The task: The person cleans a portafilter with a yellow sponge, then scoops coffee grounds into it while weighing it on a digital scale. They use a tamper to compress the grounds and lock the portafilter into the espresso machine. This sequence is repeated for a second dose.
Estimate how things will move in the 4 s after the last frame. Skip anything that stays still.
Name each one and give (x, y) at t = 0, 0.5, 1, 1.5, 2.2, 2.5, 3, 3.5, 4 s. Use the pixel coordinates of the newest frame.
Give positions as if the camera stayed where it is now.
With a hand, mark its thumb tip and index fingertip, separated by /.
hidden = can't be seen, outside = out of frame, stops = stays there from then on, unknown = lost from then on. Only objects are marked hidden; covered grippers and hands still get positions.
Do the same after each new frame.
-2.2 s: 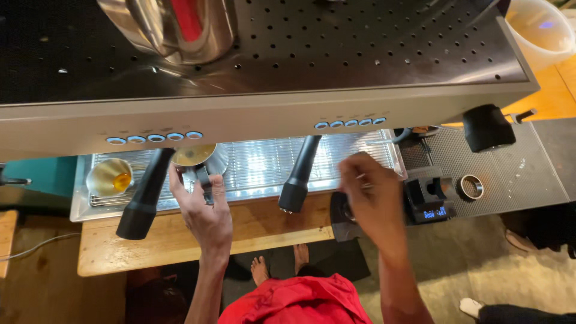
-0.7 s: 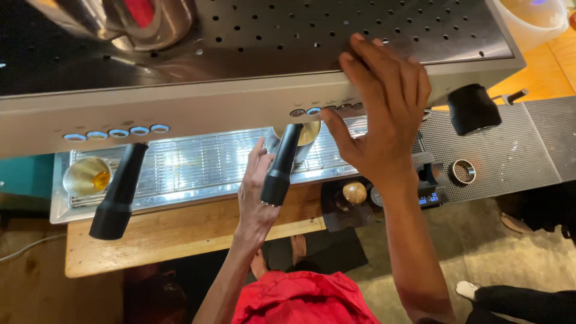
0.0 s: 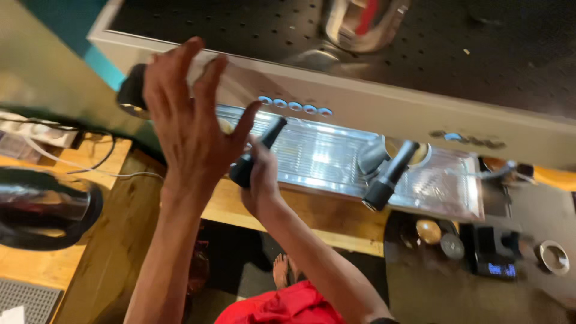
portafilter with black handle: (264, 146) (250, 183) (224, 315) outside outside outside outside outside outside
right hand: (242, 142)/(240, 148) (222, 217)/(225, 216) outside outside outside outside outside outside outside

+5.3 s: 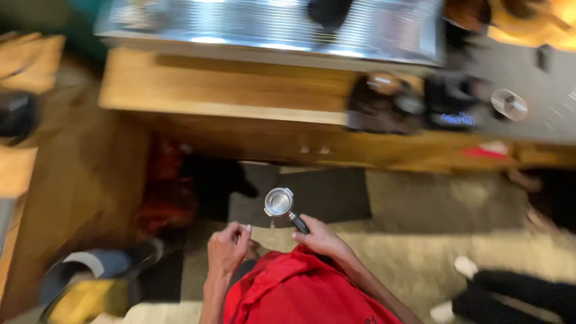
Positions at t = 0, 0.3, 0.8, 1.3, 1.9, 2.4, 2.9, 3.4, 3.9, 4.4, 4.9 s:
portafilter with black handle: (288, 212) (401, 220) (511, 183) (538, 128) (490, 85) (499, 87) stops
metal dosing ring: (508, 104) (508, 104) (522, 106) (538, 107) (482, 77) stops
metal spoon: hidden hidden hidden hidden (484, 30) (484, 30) (484, 30) (484, 30) (484, 30) (480, 27) outside
left hand: (249, 229)/(241, 242) (407, 193)/(401, 175) (496, 133)/(526, 104) (549, 121)/(554, 89) (444, 116)/(443, 69) (419, 122)/(414, 136) (410, 97)/(405, 111) (412, 101)/(402, 96) (411, 102)/(402, 96) stops
right hand: (293, 237)/(299, 234) (390, 238)/(396, 236) (494, 200)/(495, 201) (523, 141)/(523, 142) (489, 93)/(488, 95) (471, 139)/(472, 140) (475, 130)/(477, 133) (481, 128)/(483, 133) outside (476, 26)/(489, 24) (499, 4)/(493, 4)

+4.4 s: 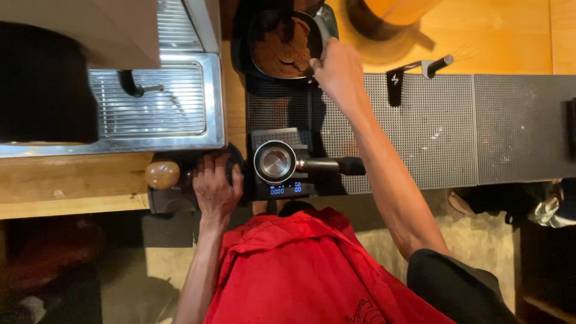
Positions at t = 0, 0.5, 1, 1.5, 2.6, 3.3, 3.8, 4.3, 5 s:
metal spoon: (308, 68) (302, 44) (316, 39) (325, 58) (305, 171) (337, 44) (325, 63) (328, 124) (329, 161)
right hand: (311, 63)/(325, 60) (313, 47)/(308, 46) (338, 36)/(329, 36) (352, 54)/(342, 54) (336, 190)/(326, 180) (377, 43)/(365, 42) (358, 56)/(348, 58) (376, 122)/(362, 120) (369, 183)/(358, 172)

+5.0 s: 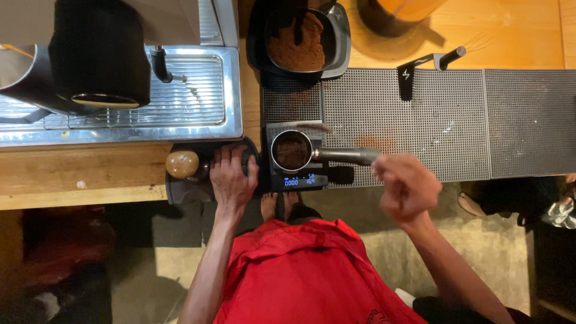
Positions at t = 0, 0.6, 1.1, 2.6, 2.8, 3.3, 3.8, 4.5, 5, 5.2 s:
metal spoon: (347, 147) (330, 56) (345, 92) (353, 58) (327, 45) (351, 70) (338, 154) (345, 145) (343, 102) (331, 65)
right hand: (387, 168)/(375, 159) (353, 46)/(342, 49) (398, 88)/(381, 86) (391, 66)/(379, 63) (353, 43)/(344, 41) (391, 74)/(379, 72) (390, 171)/(377, 163) (396, 156)/(384, 152) (393, 108)/(381, 104) (363, 68)/(354, 66)

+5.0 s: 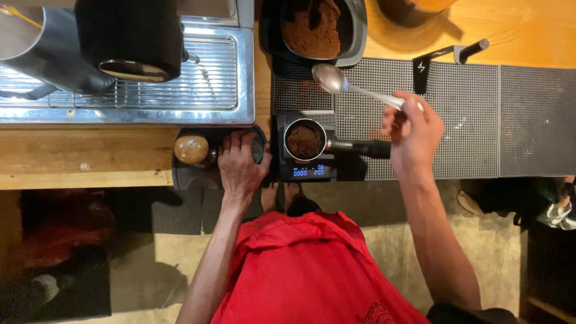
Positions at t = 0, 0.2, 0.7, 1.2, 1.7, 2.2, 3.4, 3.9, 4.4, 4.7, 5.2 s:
portafilter with black handle: (333, 145) (333, 145) (331, 145) (268, 219) (250, 211) (245, 210) (243, 205) (242, 208) (244, 210) (240, 210) (240, 208)
metal dosing ring: (305, 140) (305, 140) (307, 136) (265, 196) (254, 190) (241, 196) (363, 147) stops
metal spoon: (360, 91) (349, 52) (337, 55) stops
round black coffee distributor: (255, 148) (255, 148) (255, 148) (255, 148) (255, 148) (255, 148) (246, 139) (242, 193) (248, 192) (240, 194) (243, 188)
left hand: (267, 145)/(253, 136) (266, 146)/(254, 137) (258, 194)/(244, 178) (274, 245)/(269, 223) (259, 232)/(257, 236) (256, 231)/(253, 241) (253, 222)/(254, 237) stops
right hand: (410, 99)/(399, 95) (382, 57)/(372, 54) (344, 158)/(352, 151) (283, 238)/(292, 229) (240, 217)/(268, 181) (232, 210)/(250, 177) (267, 163)/(237, 148) (255, 205)/(231, 192) (265, 206)/(237, 184) (255, 207)/(230, 195) (248, 200)/(244, 176)

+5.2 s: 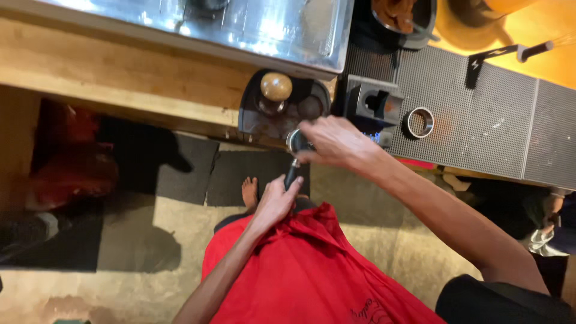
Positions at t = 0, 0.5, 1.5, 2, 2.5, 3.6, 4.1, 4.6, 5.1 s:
portafilter with black handle: (295, 162) (295, 167) (286, 170) (260, 160) (269, 161) (265, 165) (246, 207) (192, 193) (87, 145)
round black coffee distributor: (302, 143) (301, 146) (304, 138) (310, 125) (316, 113) stops
tamper with wooden knob: (275, 89) (275, 89) (275, 89) (273, 94) (265, 137) (267, 130) (279, 114) stops
left hand: (299, 180)/(294, 196) (299, 180)/(295, 197) (287, 191)/(281, 204) (268, 177)/(264, 197) (271, 168)/(269, 190) (274, 176)/(268, 195) (263, 222)/(263, 244) (204, 215)/(195, 231) (98, 185)/(107, 178)
right hand: (305, 156)/(303, 134) (295, 155)/(305, 131) (293, 150)/(305, 129) (271, 119)/(271, 80) (289, 151)/(268, 138) (256, 138)/(256, 133) (256, 187)/(222, 170) (171, 161)/(153, 141) (105, 97)/(109, 90)

